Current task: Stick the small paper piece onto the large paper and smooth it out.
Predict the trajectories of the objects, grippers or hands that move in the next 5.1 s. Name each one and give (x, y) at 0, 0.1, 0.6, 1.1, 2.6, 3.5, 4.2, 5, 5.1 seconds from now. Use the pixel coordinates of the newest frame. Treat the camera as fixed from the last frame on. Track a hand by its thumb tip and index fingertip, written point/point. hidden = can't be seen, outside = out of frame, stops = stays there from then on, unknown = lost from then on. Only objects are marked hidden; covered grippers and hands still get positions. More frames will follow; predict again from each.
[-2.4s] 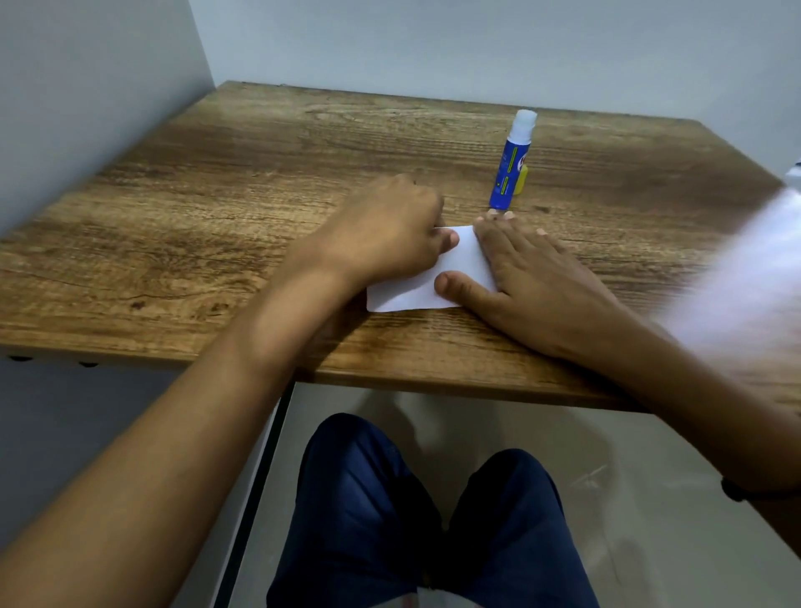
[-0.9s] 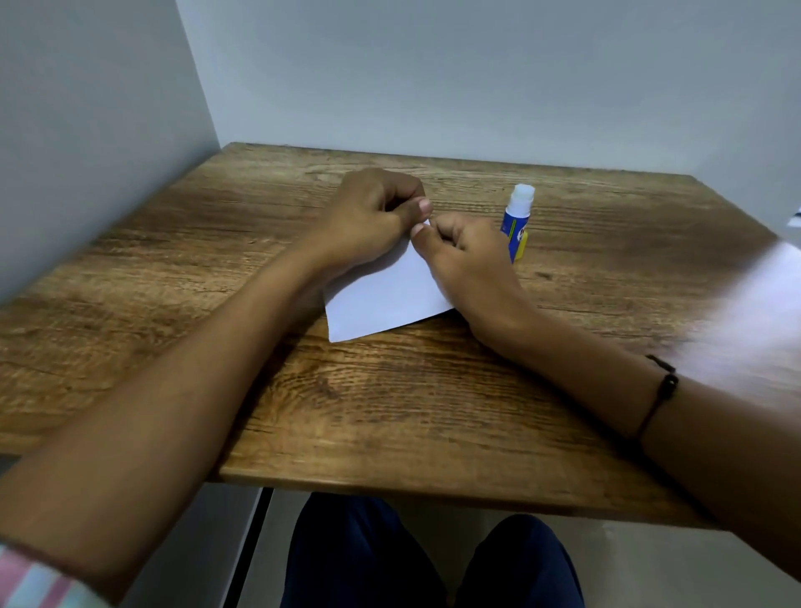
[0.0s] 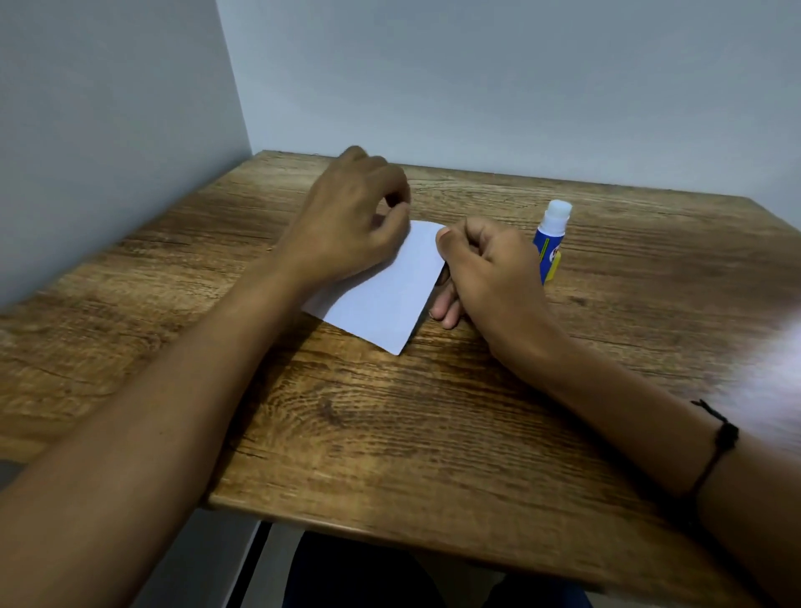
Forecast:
white paper sheet: (382, 282) (382, 288) (389, 268) (389, 270) (380, 304) (380, 283) (384, 252) (386, 309) (381, 312)
left hand: (401, 199)/(397, 206) (422, 210)/(424, 215) (407, 169)/(406, 192) (361, 207)/(361, 202) (435, 216)/(422, 239) (388, 217)/(417, 208) (394, 172)/(400, 199) (420, 242)/(428, 238) (428, 253)/(435, 239)
right hand: (444, 227)/(438, 261) (439, 223)/(440, 261) (421, 234)/(431, 267) (442, 228)/(436, 249) (435, 213)/(439, 252) (429, 233)/(428, 256) (418, 236)/(426, 260) (417, 260)/(437, 285) (404, 282)/(419, 292)

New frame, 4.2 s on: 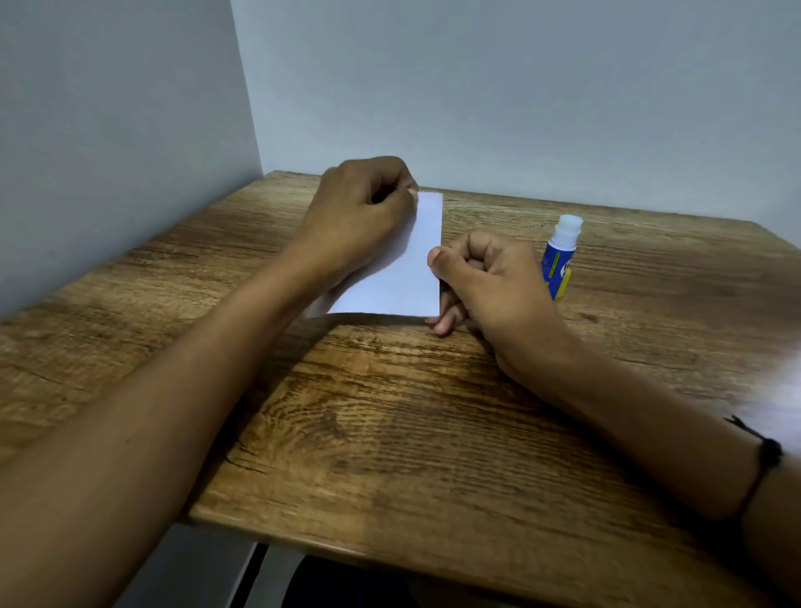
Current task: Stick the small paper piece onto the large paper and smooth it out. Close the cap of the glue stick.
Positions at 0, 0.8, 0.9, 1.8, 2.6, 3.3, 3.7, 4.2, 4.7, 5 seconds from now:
white paper sheet: (394, 263) (396, 320) (390, 326) (404, 325) stops
blue glue stick: (558, 258) (558, 258) (558, 258) (555, 267) (504, 251) (476, 233) (475, 238) (476, 234) stops
left hand: (406, 185)/(412, 211) (429, 256)/(438, 252) (438, 266)/(444, 254) (450, 231)/(469, 228) (511, 229)/(509, 240) (480, 206)/(499, 221) (477, 207)/(500, 226) (484, 203)/(501, 220) (482, 200)/(499, 218) (482, 197)/(493, 216)
right hand: (429, 249)/(437, 272) (430, 269)/(449, 296) (415, 293)/(430, 304) (604, 192)/(608, 211) (512, 237)/(514, 241) (456, 285)/(459, 275) (465, 278)/(450, 282) (464, 278)/(450, 279) (463, 276)/(452, 278) (457, 282)/(462, 277)

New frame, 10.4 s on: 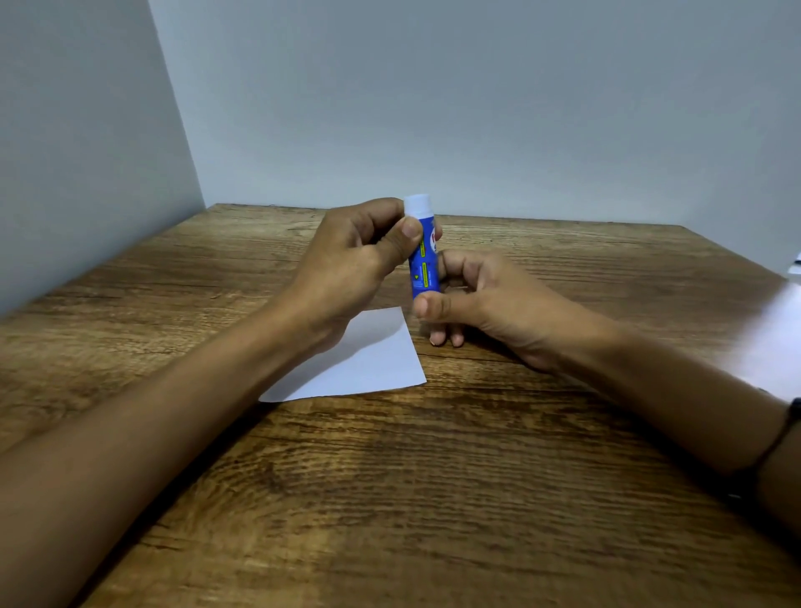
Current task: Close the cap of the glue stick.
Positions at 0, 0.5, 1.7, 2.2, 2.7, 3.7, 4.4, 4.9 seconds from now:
blue glue stick: (423, 252) (422, 251) (422, 250) (422, 246) (424, 247) (411, 238) (403, 228) (409, 247)
yellow glue cap: hidden hidden hidden hidden hidden hidden (502, 289) (472, 231)
left hand: (418, 218)/(439, 234) (420, 217)/(439, 232) (418, 215)/(436, 235) (419, 211)/(439, 226) (423, 212)/(439, 230) (417, 197)/(421, 226) (433, 214)/(438, 224) (425, 233)/(441, 248)
right hand: (404, 307)/(409, 295) (404, 309)/(415, 298) (410, 302)/(397, 297) (405, 304)/(405, 295) (405, 314)/(422, 292) (424, 256)/(427, 265) (496, 287)/(478, 281) (468, 249)/(459, 217)

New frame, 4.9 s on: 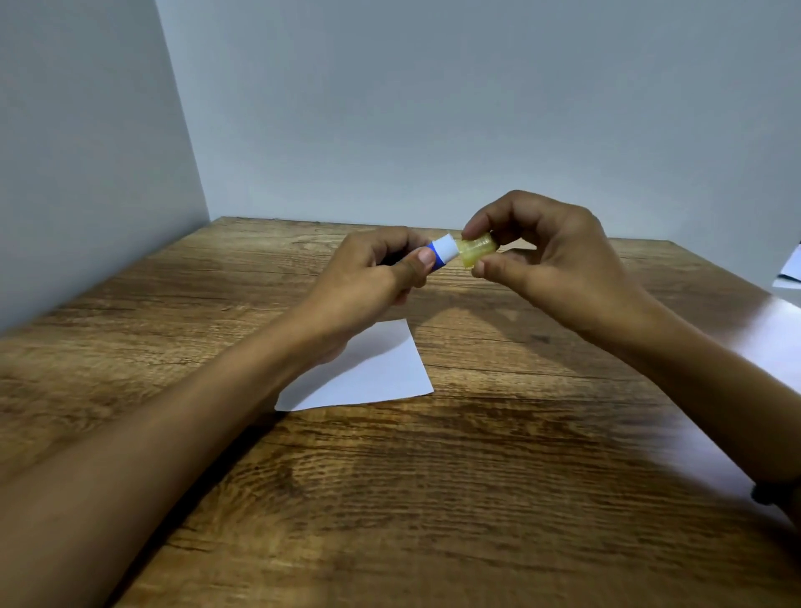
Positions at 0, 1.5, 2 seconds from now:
blue glue stick: (416, 263) (457, 302) (454, 310)
yellow glue cap: (476, 249) (456, 254) (460, 258)
left hand: (431, 250)/(446, 264) (457, 288)/(467, 279) (462, 293)/(469, 286)
right hand: (472, 265)/(464, 237) (447, 261)/(448, 234) (445, 262)/(445, 234)

